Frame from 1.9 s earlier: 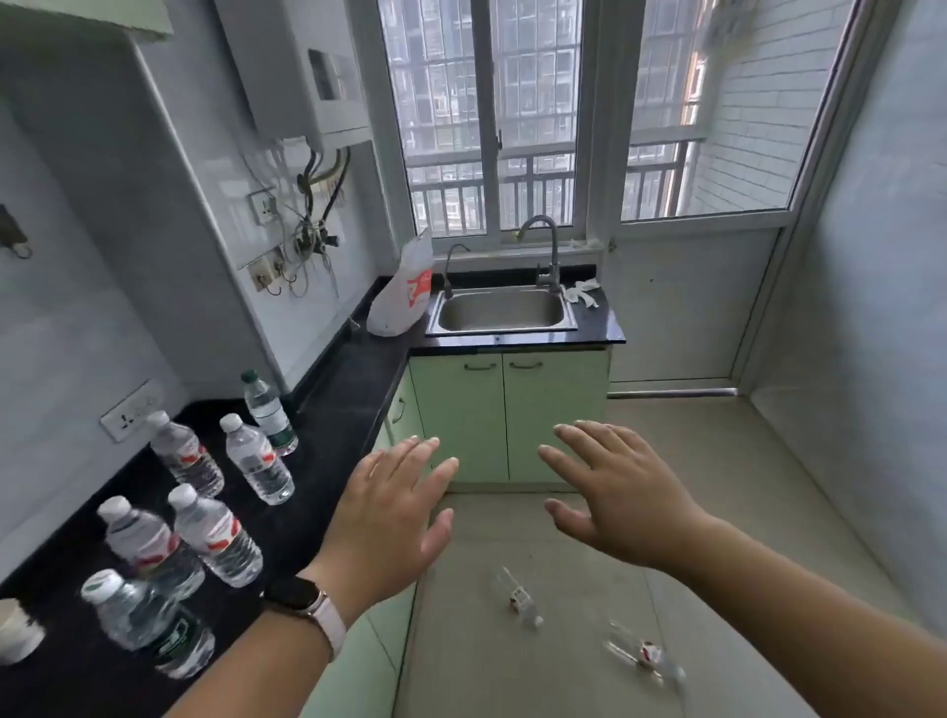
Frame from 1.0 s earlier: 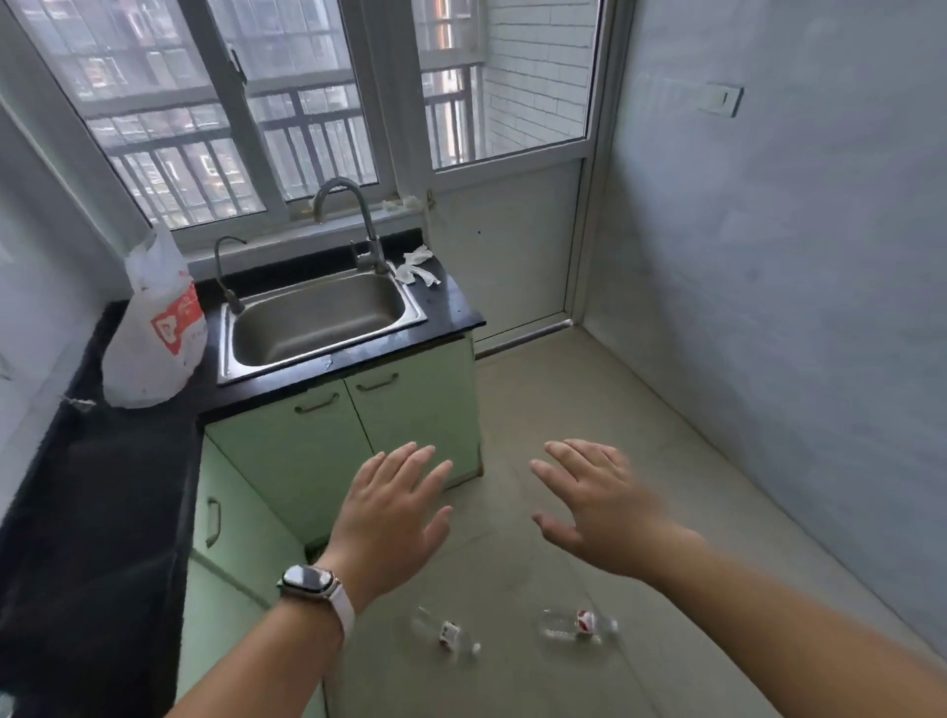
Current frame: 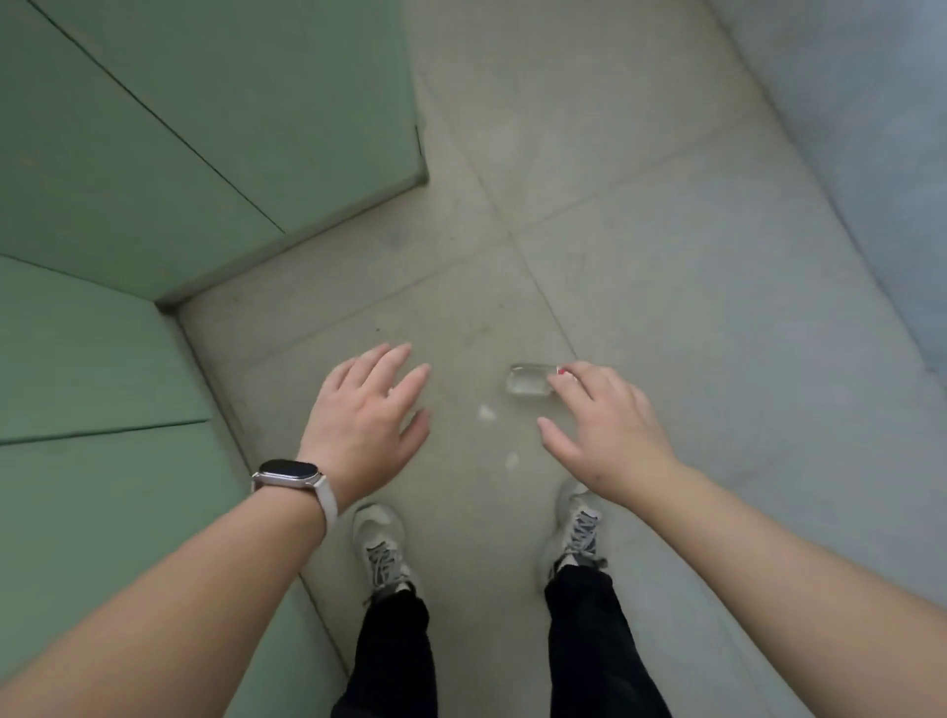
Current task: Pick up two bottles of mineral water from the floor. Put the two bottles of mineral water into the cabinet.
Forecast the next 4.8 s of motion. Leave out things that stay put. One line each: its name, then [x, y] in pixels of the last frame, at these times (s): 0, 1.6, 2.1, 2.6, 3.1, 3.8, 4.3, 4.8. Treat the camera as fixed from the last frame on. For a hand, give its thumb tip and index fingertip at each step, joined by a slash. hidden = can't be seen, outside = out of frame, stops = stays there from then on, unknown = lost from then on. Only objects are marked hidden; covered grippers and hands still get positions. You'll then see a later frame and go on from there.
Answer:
clear water bottle with red and white label: hidden [401, 399] [436, 374] [420, 322] [164, 228] hidden hidden hidden
clear water bottle with red and white label: [547, 380] [551, 380] [513, 369] [540, 332] [699, 176] hidden hidden hidden
left hand: [421, 409]/[414, 376] [390, 414]/[393, 387] [445, 389]/[430, 377] [442, 346]/[423, 327] [238, 284]/[139, 209] unknown
right hand: [542, 418]/[552, 383] [534, 366]/[566, 383] [499, 389]/[517, 367] [514, 366]/[553, 319] [599, 295]/[736, 152] unknown

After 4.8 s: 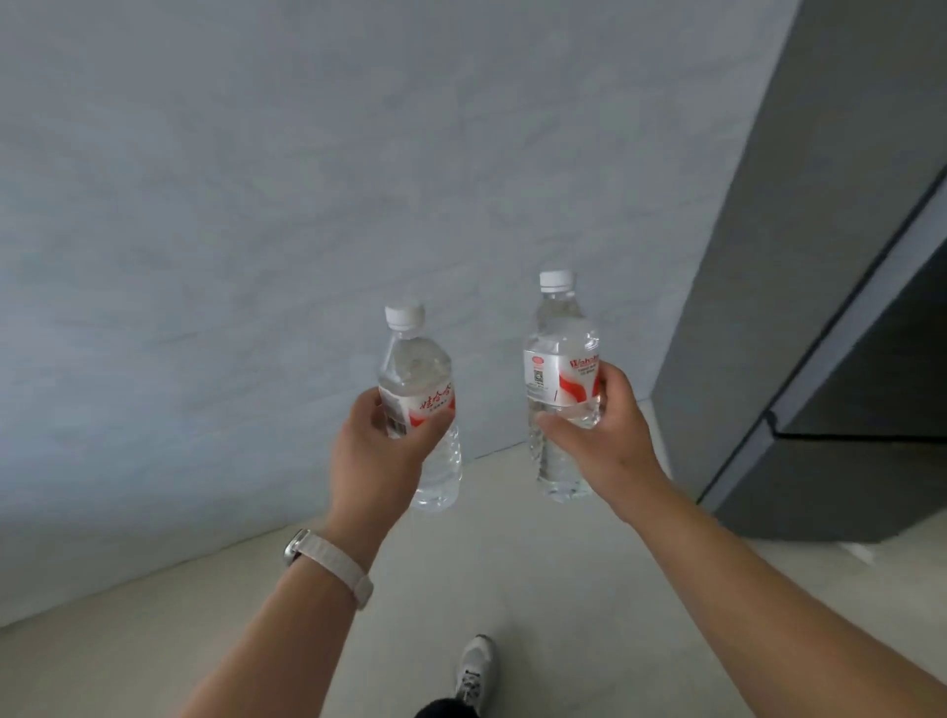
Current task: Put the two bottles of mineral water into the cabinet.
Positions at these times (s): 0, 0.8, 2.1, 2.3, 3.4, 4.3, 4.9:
clear water bottle with red and white label: [420, 407] [700, 307] outside outside outside outside outside
clear water bottle with red and white label: [561, 386] [827, 346] outside outside outside hidden hidden
left hand: [449, 413]/[412, 410] [717, 329]/[698, 315] outside outside outside outside outside
right hand: [539, 418]/[570, 369] [790, 380]/[869, 363] outside outside outside unknown

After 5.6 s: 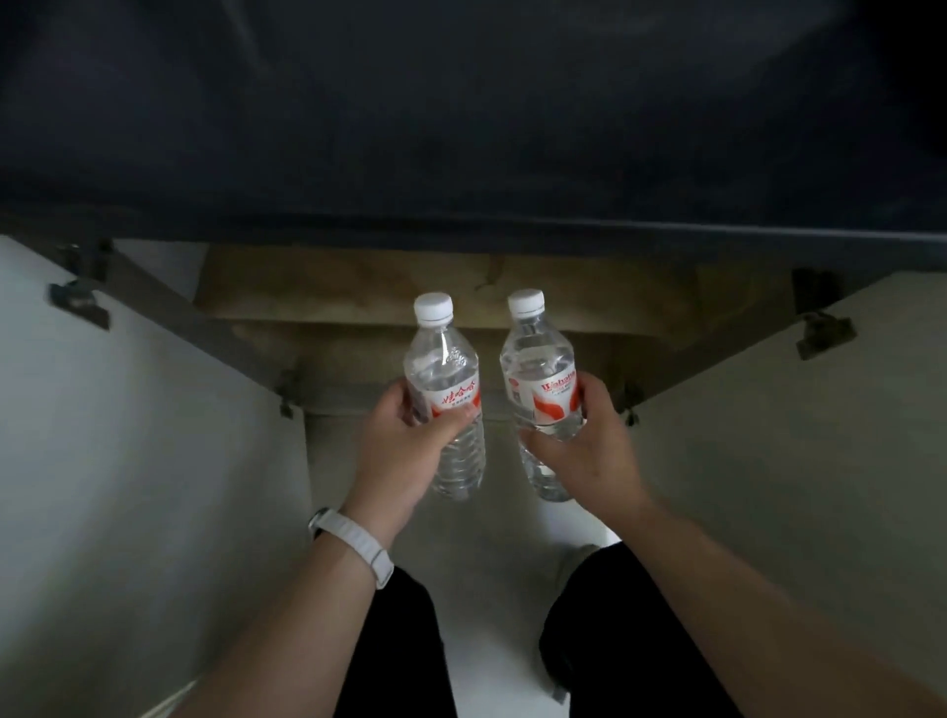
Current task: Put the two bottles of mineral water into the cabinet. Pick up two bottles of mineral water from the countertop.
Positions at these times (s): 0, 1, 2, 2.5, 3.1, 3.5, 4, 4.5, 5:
clear water bottle with red and white label: [444, 397] [416, 269] [403, 203] [407, 223] [407, 223] hidden hidden hidden hidden
clear water bottle with red and white label: [540, 397] [523, 286] [483, 189] [478, 221] [478, 221] hidden hidden hidden hidden
left hand: [476, 413]/[453, 384] [436, 260]/[406, 232] [426, 222]/[399, 184] [430, 299]/[420, 259] [423, 391]/[415, 355] [387, 439]/[377, 390] unknown
right hand: [520, 435]/[558, 379] [504, 276]/[537, 237] [465, 198]/[482, 165] [476, 277]/[486, 238] [452, 384]/[457, 349] [454, 437]/[462, 389] unknown

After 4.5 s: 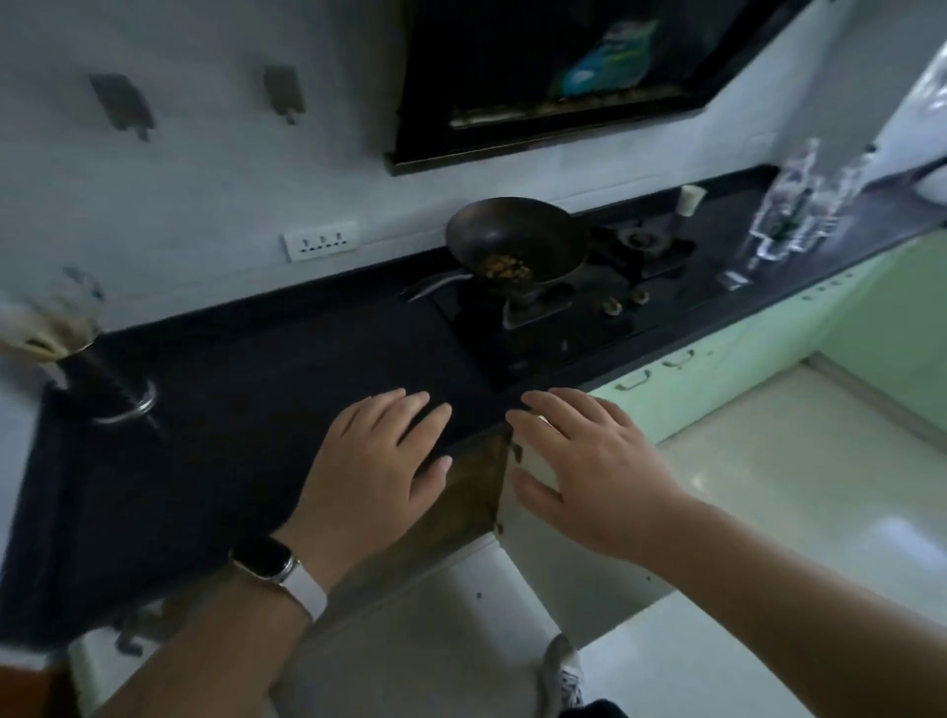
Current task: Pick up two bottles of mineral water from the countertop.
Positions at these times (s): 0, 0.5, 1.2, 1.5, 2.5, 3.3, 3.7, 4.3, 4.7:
left hand: [441, 457]/[437, 409] [695, 435]/[687, 387] outside outside outside outside [935, 188]/[915, 182] [820, 199]/[797, 181] [807, 222]/[782, 212]
right hand: [516, 471]/[515, 421] [781, 448]/[769, 406] outside outside outside outside outside [883, 184]/[876, 175] [844, 205]/[828, 192]

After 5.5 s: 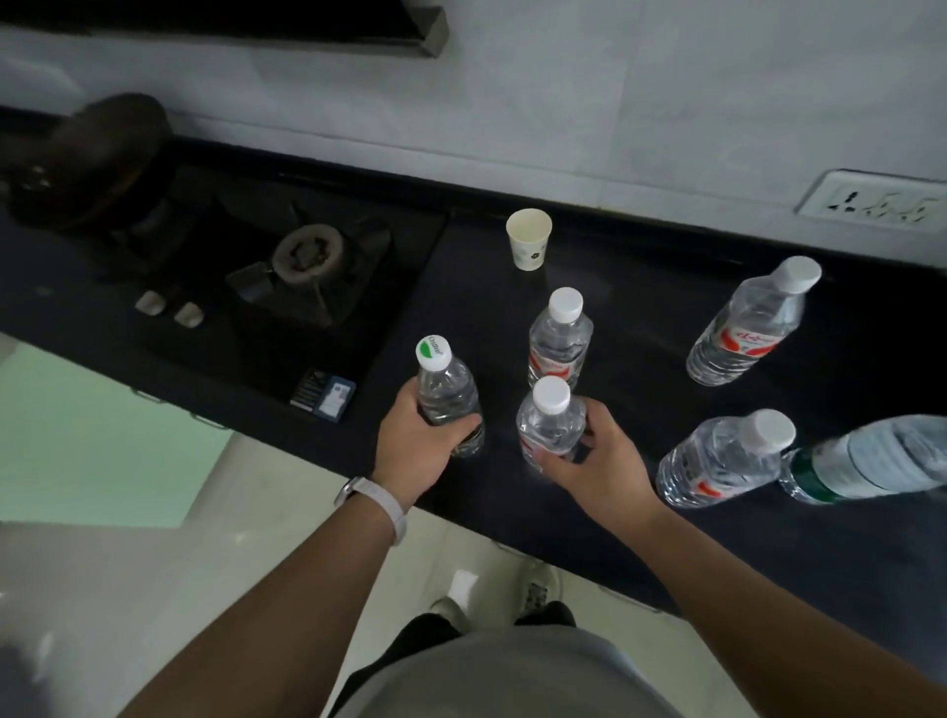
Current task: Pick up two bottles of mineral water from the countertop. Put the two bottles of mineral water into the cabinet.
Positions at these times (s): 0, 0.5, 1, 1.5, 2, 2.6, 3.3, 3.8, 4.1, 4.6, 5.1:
clear water bottle with dark green label: [450, 398] [357, 454] [63, 673] outside outside outside outside outside outside outside outside
clear water bottle with red and white label: [550, 426] [470, 453] [216, 625] outside outside outside outside outside outside outside outside
left hand: [477, 421]/[442, 381] [392, 473]/[350, 434] [122, 681]/[52, 658] outside outside outside outside outside outside outside outside
right hand: [533, 458]/[560, 405] [451, 485]/[476, 432] [182, 672]/[206, 610] outside outside outside outside outside outside outside outside

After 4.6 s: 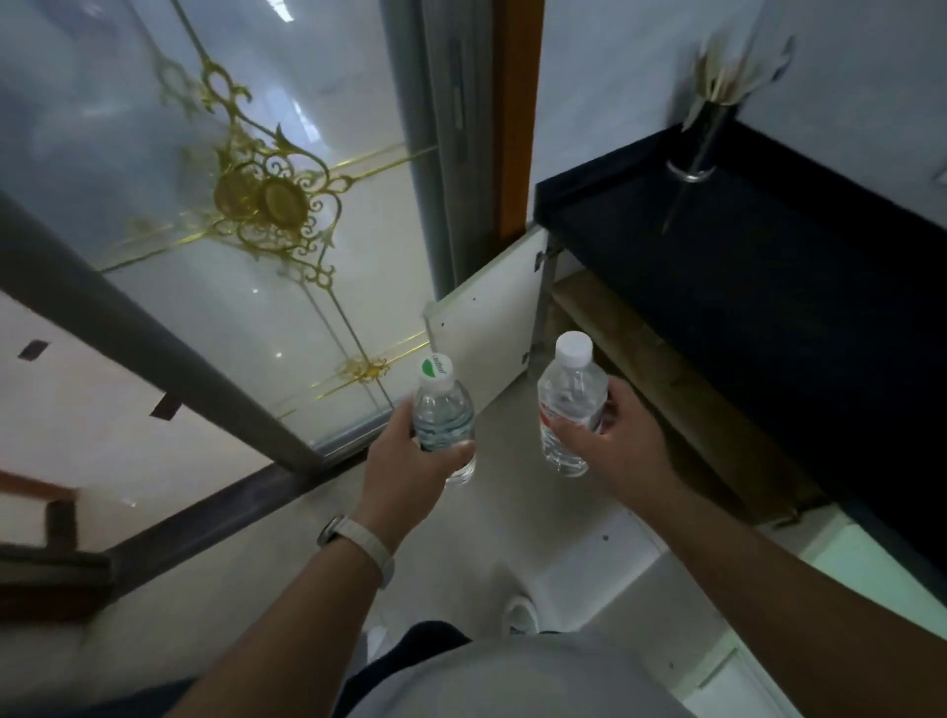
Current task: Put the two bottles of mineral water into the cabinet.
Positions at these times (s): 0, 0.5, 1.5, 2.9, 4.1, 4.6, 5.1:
clear water bottle with dark green label: [444, 420] [519, 320] [550, 342] [587, 304] [591, 267] stops
clear water bottle with red and white label: [571, 406] [615, 334] [606, 369] [618, 322] [627, 276] stops
left hand: [471, 453]/[442, 409] [531, 346]/[522, 318] [552, 366]/[552, 345] [596, 315]/[591, 300] [594, 283]/[590, 266] [580, 336]/[585, 318] [573, 372]/[581, 358]
right hand: [548, 421]/[570, 390] [590, 335]/[628, 331] [589, 367]/[615, 372] [611, 322]/[628, 312] [614, 279]/[640, 273] [600, 339]/[611, 328] [592, 383]/[604, 371]

